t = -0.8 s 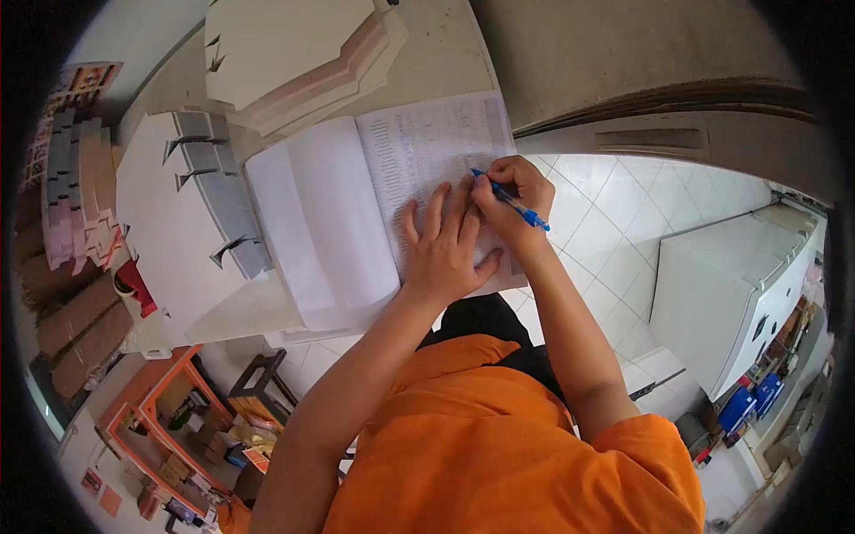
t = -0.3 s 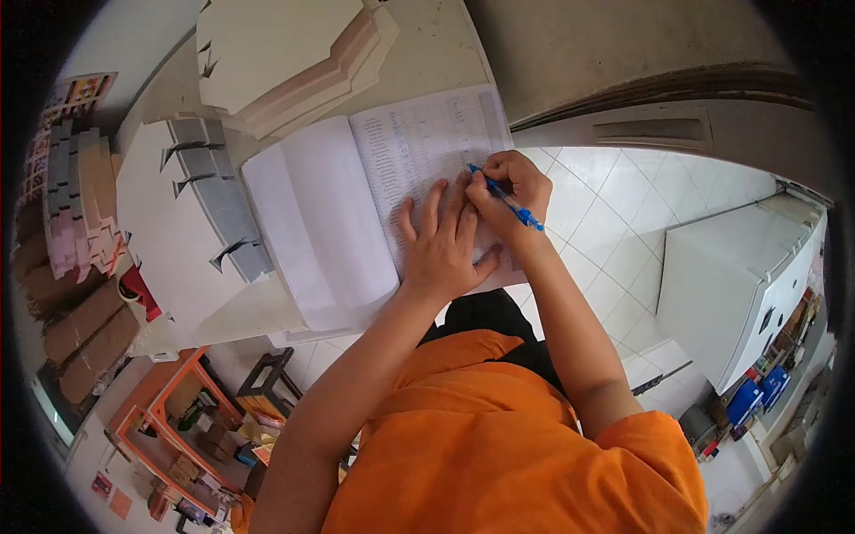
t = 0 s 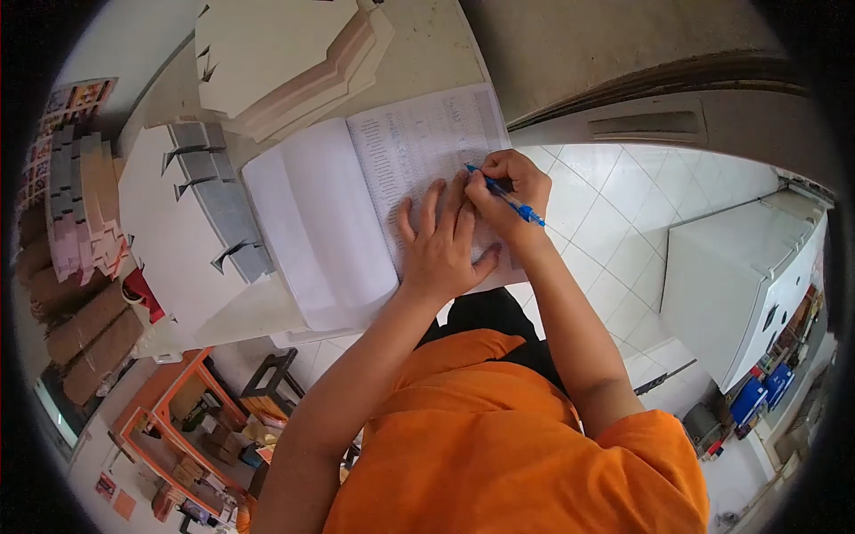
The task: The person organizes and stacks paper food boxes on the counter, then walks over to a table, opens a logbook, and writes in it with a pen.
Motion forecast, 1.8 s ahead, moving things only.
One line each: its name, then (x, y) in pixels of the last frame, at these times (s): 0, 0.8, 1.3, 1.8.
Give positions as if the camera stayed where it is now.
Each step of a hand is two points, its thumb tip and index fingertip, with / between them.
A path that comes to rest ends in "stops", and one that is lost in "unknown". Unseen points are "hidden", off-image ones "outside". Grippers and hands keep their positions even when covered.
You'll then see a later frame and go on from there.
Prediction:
blue ballpoint pen: (506, 196) (506, 196) (461, 198) (401, 261)
left hand: (491, 246)/(471, 191) (491, 246)/(469, 195) (455, 240)/(443, 225) (272, 369)/(271, 363)
right hand: (475, 174)/(492, 173) (476, 174)/(492, 172) (468, 194)/(455, 178) (344, 305)/(311, 291)

